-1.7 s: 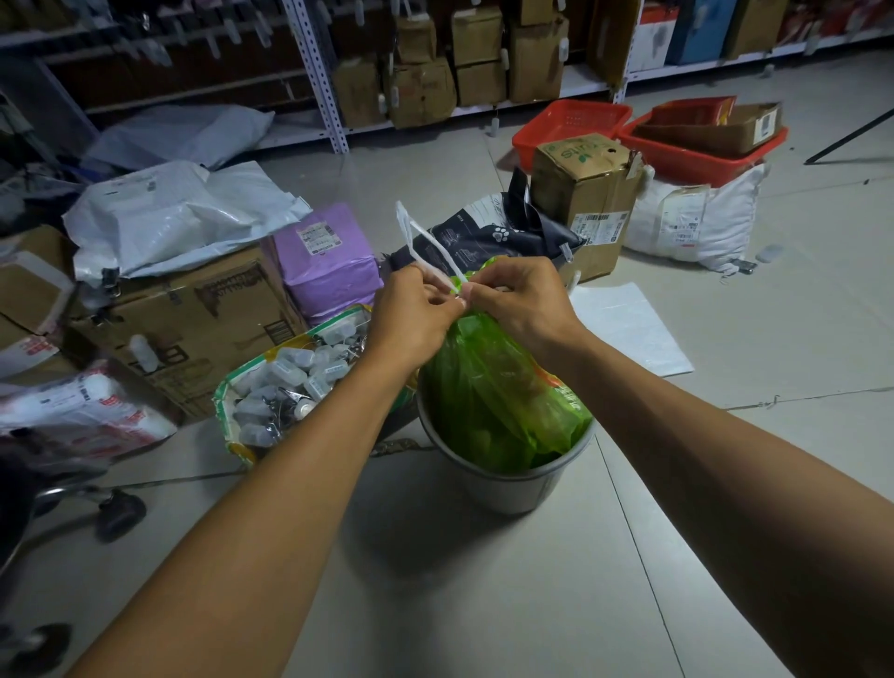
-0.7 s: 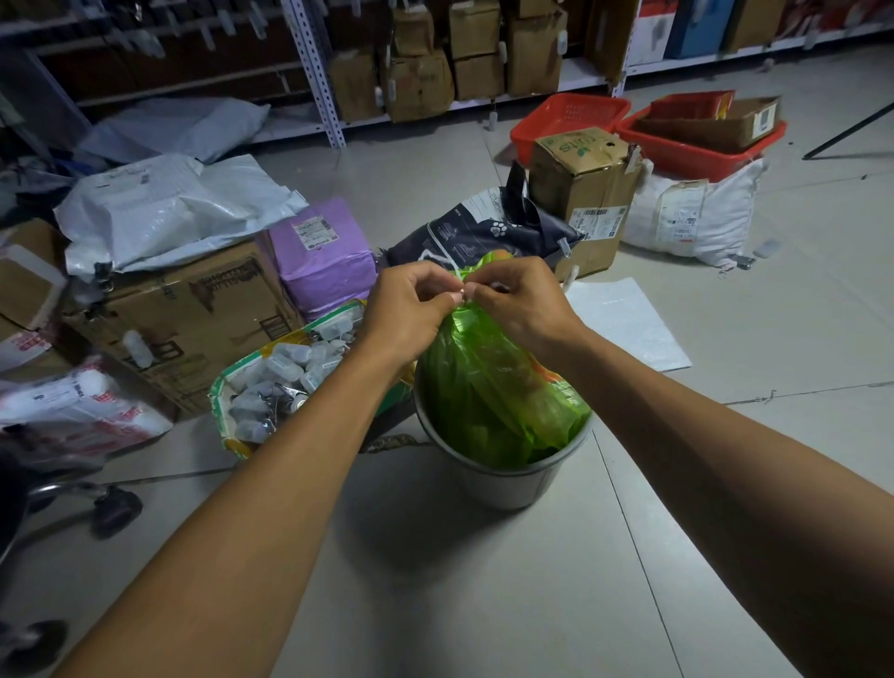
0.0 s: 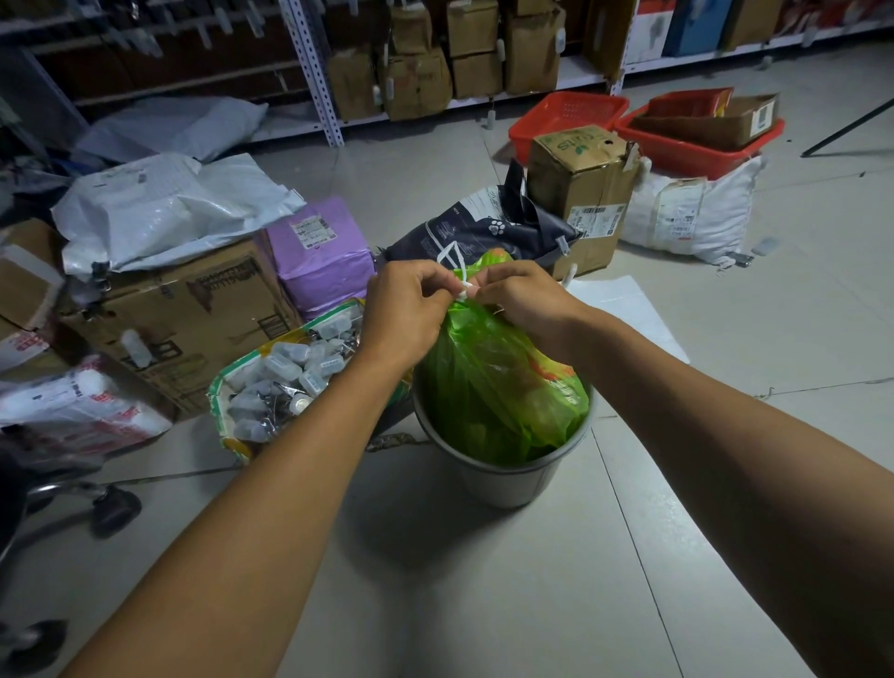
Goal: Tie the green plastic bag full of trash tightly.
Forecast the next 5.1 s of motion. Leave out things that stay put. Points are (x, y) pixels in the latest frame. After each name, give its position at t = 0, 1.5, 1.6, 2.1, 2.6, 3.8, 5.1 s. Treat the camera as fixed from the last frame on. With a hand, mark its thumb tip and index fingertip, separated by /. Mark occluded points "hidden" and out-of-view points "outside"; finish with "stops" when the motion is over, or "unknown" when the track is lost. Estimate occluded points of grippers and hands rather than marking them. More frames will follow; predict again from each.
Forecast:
full green plastic trash bag: (499, 380) (499, 367) (500, 367) (500, 368) (499, 371) (495, 370) (504, 341)
left hand: (456, 287)/(465, 282) (432, 298)/(430, 313) (431, 300)/(429, 314) (428, 299)/(427, 315) (437, 297)/(431, 294) (425, 340)/(408, 317) (442, 391)/(448, 344)
right hand: (468, 297)/(460, 300) (506, 276)/(506, 286) (507, 276)/(507, 286) (507, 272)/(506, 279) (487, 283)/(485, 265) (484, 282)/(478, 287) (502, 228)/(495, 237)

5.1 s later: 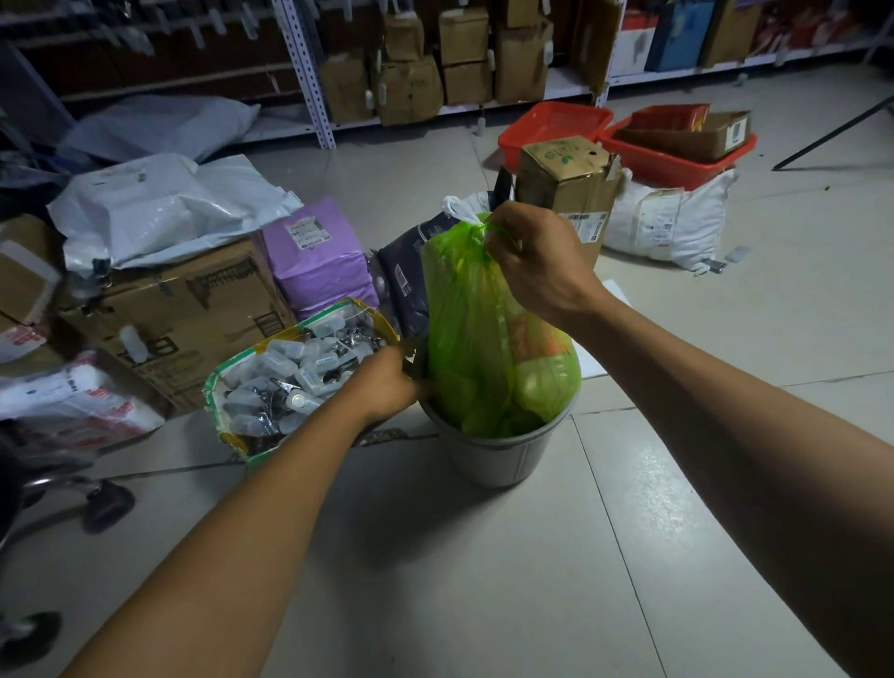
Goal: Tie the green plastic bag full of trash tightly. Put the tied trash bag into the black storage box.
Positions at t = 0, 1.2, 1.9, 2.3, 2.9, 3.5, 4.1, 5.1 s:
full green plastic trash bag: (494, 335) (506, 264) outside hidden hidden hidden hidden hidden
left hand: (436, 384)/(442, 340) (332, 2)/outside unknown
right hand: (494, 232)/(488, 240) outside unknown

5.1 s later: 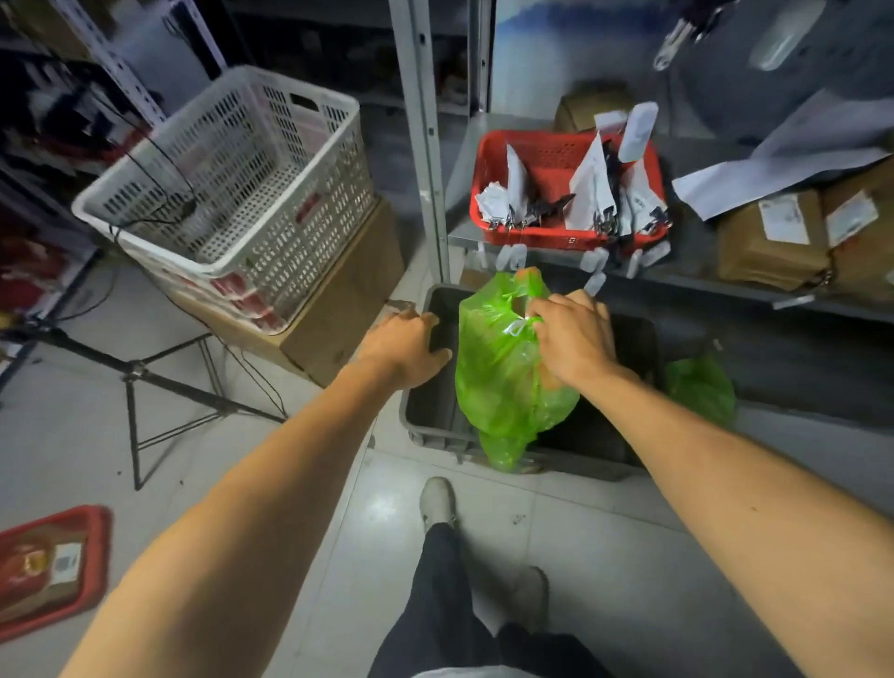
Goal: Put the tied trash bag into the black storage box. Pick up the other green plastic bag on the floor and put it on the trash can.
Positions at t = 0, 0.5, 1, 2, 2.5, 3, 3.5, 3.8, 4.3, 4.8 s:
full green plastic trash bag: (508, 369) (500, 356) (477, 340) (490, 358) (507, 355) (516, 351) stops
left hand: (449, 351)/(430, 319) (432, 317)/(423, 296) (433, 315)/(424, 301) (446, 308)/(438, 295) (460, 300)/(451, 287) (492, 298)/(479, 275) (549, 326)/(546, 286) (614, 381)/(616, 332) (778, 513)/(766, 448) (874, 498)/(854, 442)
right hand: (546, 326)/(525, 316) (517, 296)/(502, 284) (488, 288)/(472, 281) (515, 316)/(503, 294) (522, 313)/(515, 296) (545, 305)/(555, 287) (623, 361)/(658, 334) (710, 428)/(756, 400) (882, 585)/outside outside

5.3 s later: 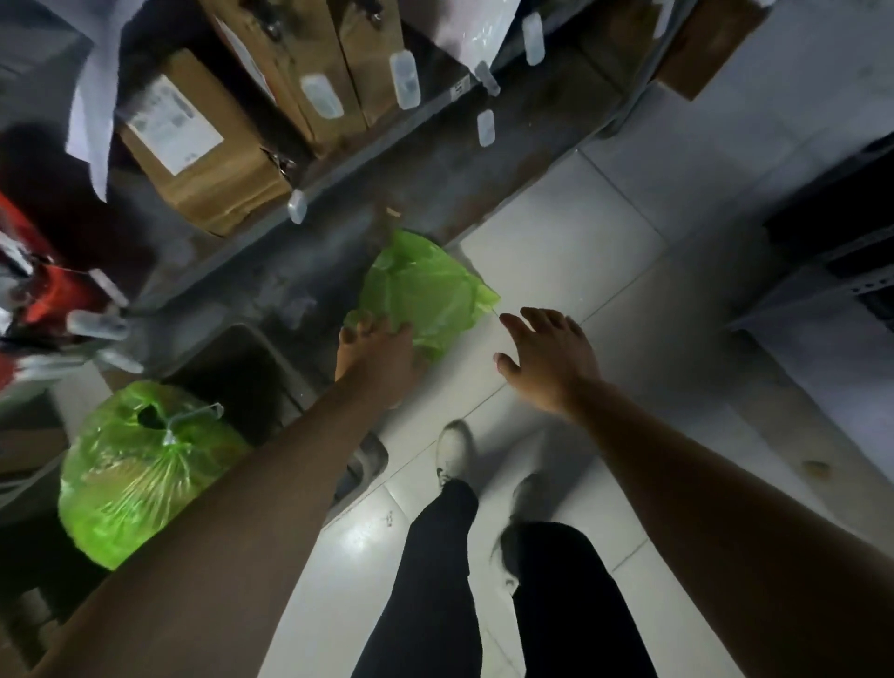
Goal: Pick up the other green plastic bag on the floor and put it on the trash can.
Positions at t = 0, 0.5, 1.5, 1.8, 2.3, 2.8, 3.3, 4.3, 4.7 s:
empty green plastic bag: (422, 294) (422, 294) (419, 291) (430, 292) (445, 309) (482, 340) (529, 456) outside outside
left hand: (423, 357)/(405, 330) (425, 345)/(414, 325) (403, 329)/(405, 327) (417, 325)/(417, 319) (434, 276)/(426, 285) (452, 251)/(431, 269) (409, 390)/(371, 399) outside unknown
right hand: (499, 353)/(507, 312) (467, 332)/(467, 307) (451, 333)/(449, 319) (463, 332)/(462, 315) (494, 307)/(491, 277) (570, 275)/(565, 216) (592, 337)/(564, 219) outside unknown

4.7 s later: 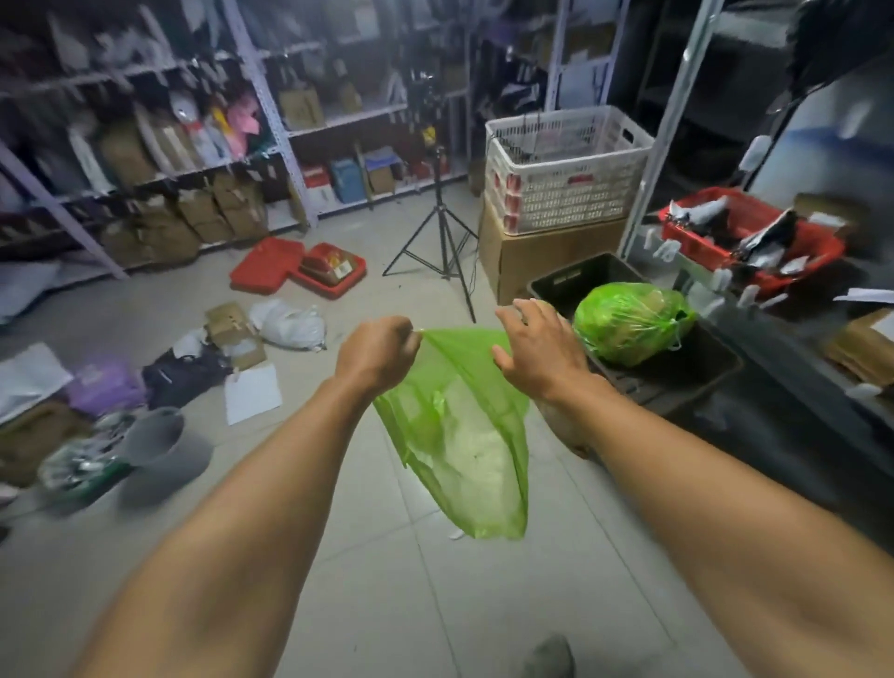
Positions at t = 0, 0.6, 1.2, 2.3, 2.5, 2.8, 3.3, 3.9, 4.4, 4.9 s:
empty green plastic bag: (461, 422) (245, 501) (125, 511) outside outside outside outside (32, 362) (32, 389) (41, 420)
left hand: (415, 331)/(400, 349) (164, 424)/(160, 453) (13, 460)/(3, 485) outside outside outside outside outside/(2, 377) outside (4, 402)/outside
right hand: (493, 350)/(502, 318) (253, 435)/(258, 391) (119, 432)/(119, 401) outside/(4, 354) outside/(9, 345) (12, 351)/(23, 336) (37, 344)/(46, 333) (47, 378)/(66, 361) (61, 390)/(66, 391) (80, 405)/(82, 404)

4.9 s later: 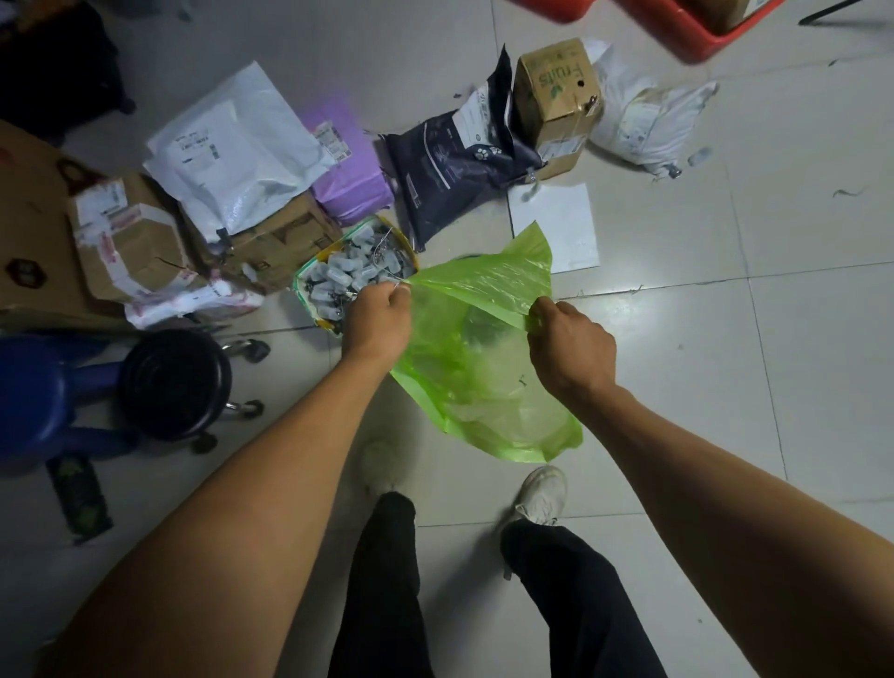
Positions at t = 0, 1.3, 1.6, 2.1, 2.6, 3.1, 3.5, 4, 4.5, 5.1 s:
empty green plastic bag: (483, 350) (480, 320) (481, 315) (481, 318) (486, 330) (483, 323) (477, 312) (470, 295) (462, 284) (464, 302)
left hand: (400, 285)/(395, 317) (422, 249)/(411, 273) (430, 247)/(421, 264) (435, 256)/(427, 274) (436, 258)/(430, 278) (426, 262)/(423, 274) (412, 247)/(407, 264) (394, 240)/(392, 262) (387, 236)/(383, 257) (397, 245)/(396, 269)
right hand: (545, 328)/(542, 322) (515, 267)/(518, 270) (510, 262)/(515, 246) (500, 272)/(504, 253) (459, 313)/(456, 313) (475, 302)/(468, 301) (465, 301)/(469, 271) (470, 279)/(484, 244) (475, 266)/(492, 233) (461, 298)/(465, 270)

